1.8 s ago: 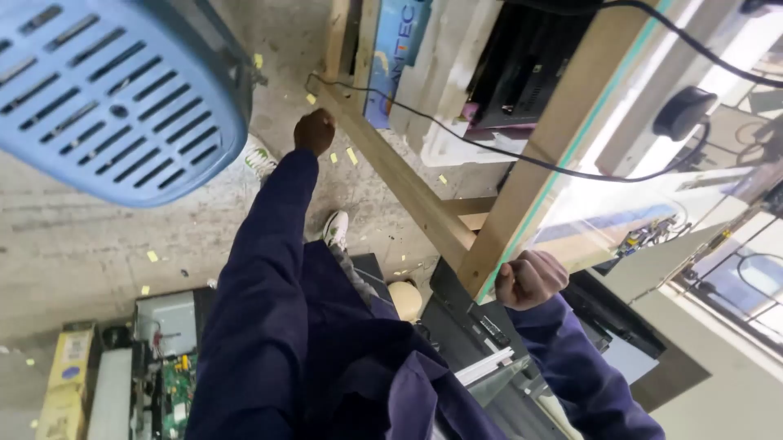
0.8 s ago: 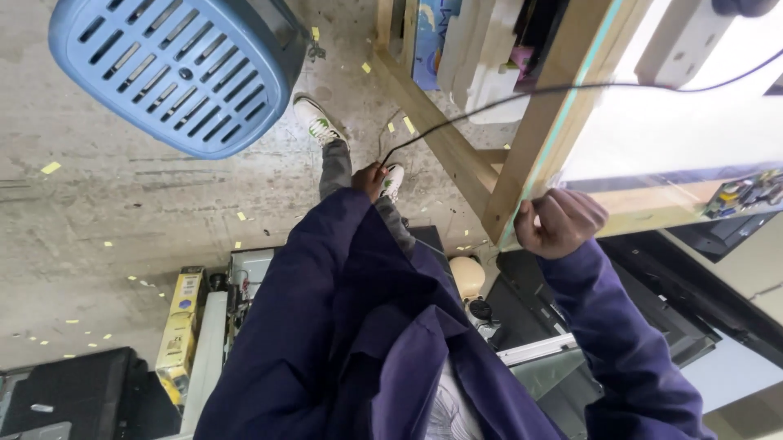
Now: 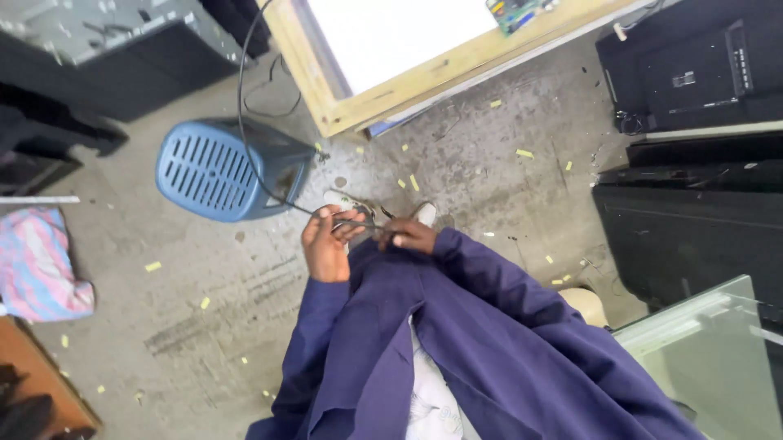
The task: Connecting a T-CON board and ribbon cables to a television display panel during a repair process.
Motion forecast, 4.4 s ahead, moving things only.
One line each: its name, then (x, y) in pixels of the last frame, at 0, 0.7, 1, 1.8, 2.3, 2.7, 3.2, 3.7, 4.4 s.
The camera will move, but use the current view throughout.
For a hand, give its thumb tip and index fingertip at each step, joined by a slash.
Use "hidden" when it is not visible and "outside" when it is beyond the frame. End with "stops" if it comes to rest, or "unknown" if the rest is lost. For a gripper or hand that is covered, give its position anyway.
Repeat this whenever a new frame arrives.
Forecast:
black power cord: (269, 193) (540, 190) (613, 136) outside outside (451, 41) (473, 9) outside outside
green controller circuit board: (520, 10) (520, 10) (520, 10) (520, 10) outside outside outside outside outside
left hand: (325, 213)/(338, 211) (446, 174)/(444, 166) (499, 136)/(492, 126) (478, 43)/(440, 7) outside (386, 98)/(396, 94) (481, 55)/(470, 62) outside/(476, 8) (497, 3)/(490, 8)
right hand: (388, 241)/(380, 241) (438, 244)/(444, 241) (448, 259)/(428, 261) (512, 22)/outside outside outside outside outside outside

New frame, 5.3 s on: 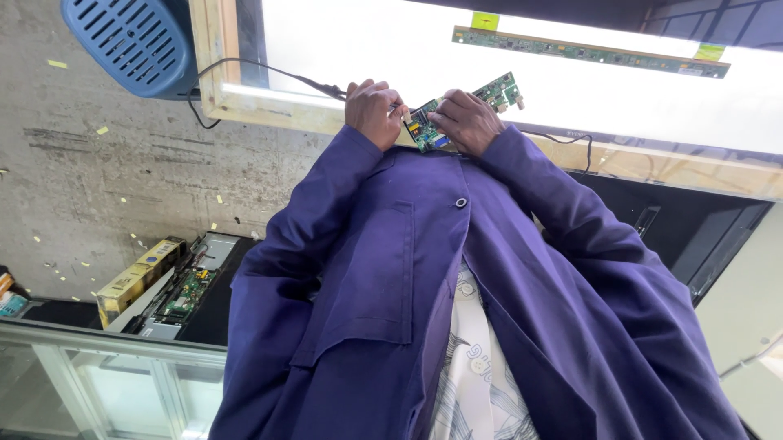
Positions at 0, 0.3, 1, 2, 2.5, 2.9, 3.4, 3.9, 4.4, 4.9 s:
black power cord: (281, 72) (279, 85) (292, 83) (303, 97) stops
green controller circuit board: (462, 111) (461, 111) (459, 108) (453, 109) (452, 93) (437, 82) stops
thin black cable with white connector: (589, 137) (589, 137) (589, 137) (589, 137) (572, 165) (585, 177) (589, 201) (558, 208) (567, 189) (568, 154)
left hand: (405, 105)/(399, 112) (403, 109)/(397, 112) (404, 108)/(394, 103) (453, 125)/(459, 93) (503, 145)/(515, 130) (573, 114)/(578, 108) (564, 172)/(568, 182) (575, 123)/(578, 131) (551, 117)/(542, 134) (541, 77)/(534, 85)
right hand: (432, 123)/(430, 115) (431, 129)/(430, 116) (450, 133)/(445, 114) (588, 177)/(578, 174) (534, 184)/(527, 177) (558, 184)/(548, 179) (550, 209)/(543, 196) (570, 175)/(571, 158) (555, 103)/(551, 103) (534, 100)/(537, 101)

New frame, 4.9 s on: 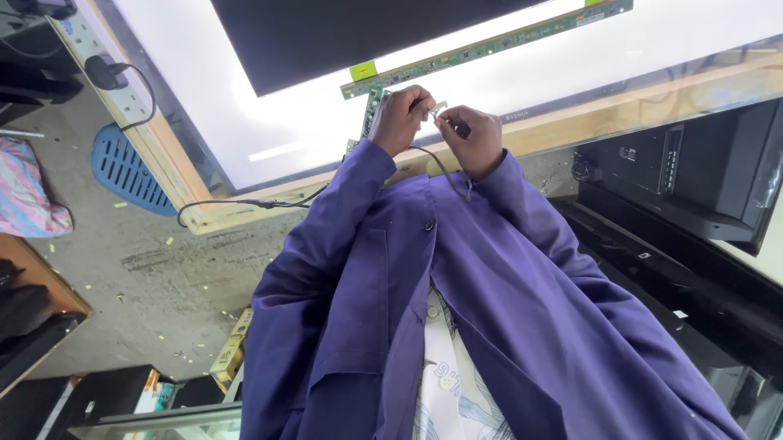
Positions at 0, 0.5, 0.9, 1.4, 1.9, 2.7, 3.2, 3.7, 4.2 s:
thin black cable with white connector: (455, 183) (466, 158) (468, 144) (465, 138) (464, 137) (456, 124) stops
left hand: (434, 98)/(432, 107) (431, 90)/(428, 99) (418, 81)/(418, 76) (427, 83)/(421, 75) (428, 83)/(422, 75) (425, 79)/(421, 80) stops
right hand: (436, 122)/(441, 120) (436, 106)/(439, 108) (447, 92)/(450, 99) (444, 81)/(444, 91) (445, 79)/(444, 89) (451, 77)/(451, 74) (445, 65)/(448, 69) (444, 65)/(449, 71) (442, 71)/(447, 69)

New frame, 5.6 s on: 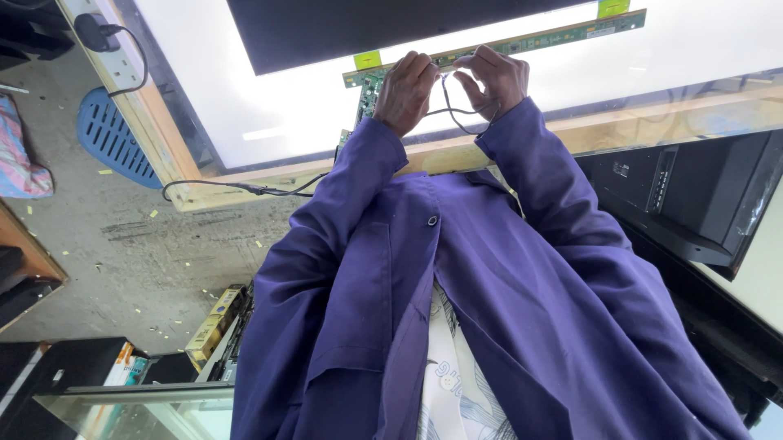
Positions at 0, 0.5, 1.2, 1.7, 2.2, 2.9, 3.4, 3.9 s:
left hand: (427, 68)/(429, 79) (435, 74)/(431, 80) (438, 75)/(430, 74) (438, 77)/(435, 55) (439, 77)/(436, 61) (441, 72)/(431, 76) stops

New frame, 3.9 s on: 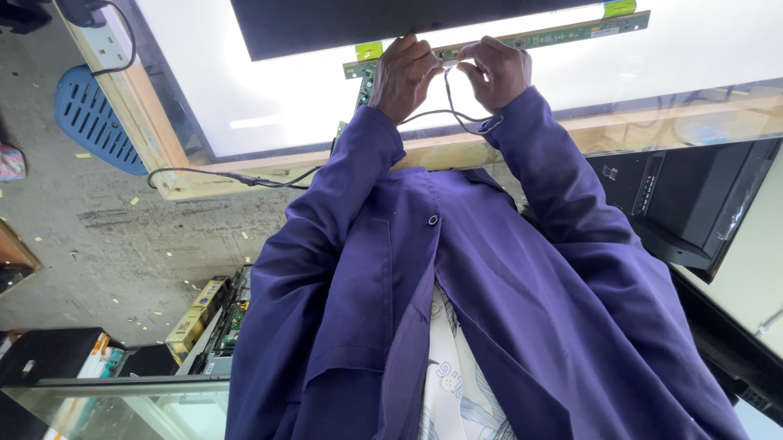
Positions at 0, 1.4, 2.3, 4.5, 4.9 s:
green controller circuit board: (365, 94) (365, 94) (340, 144) (361, 131) (361, 131)
left hand: (444, 61)/(431, 69) (387, 106)/(396, 97) (333, 187)/(355, 186) (356, 213)/(364, 209) (343, 215)/(355, 206)
right hand: (458, 58)/(462, 60) (481, 87)/(462, 82) (549, 127)/(548, 109) unknown

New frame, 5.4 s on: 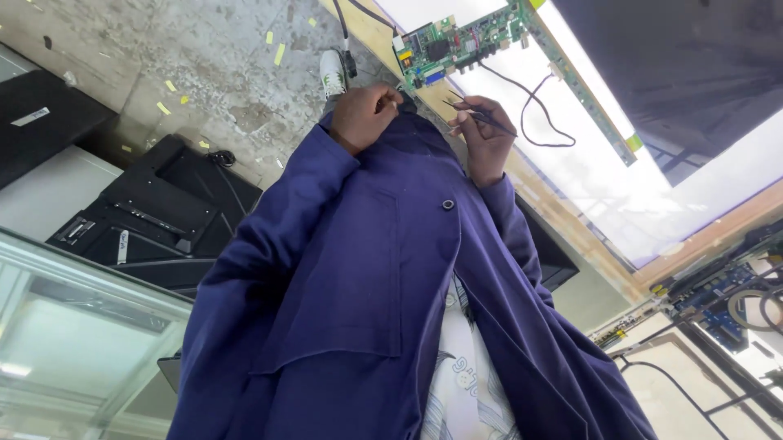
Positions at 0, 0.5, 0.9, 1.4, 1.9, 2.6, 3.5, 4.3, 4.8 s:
black tweezers: (482, 115) (476, 105) (472, 97) (476, 83) (472, 73) (468, 72) stops
left hand: (392, 103)/(399, 102) (411, 92)/(410, 100) (410, 90)/(411, 100) stops
right hand: (460, 111)/(468, 97) (453, 104)/(460, 93) (450, 97)/(454, 84) (452, 82)/(455, 78) (451, 70)/(449, 70) (450, 65)/(446, 69) stops

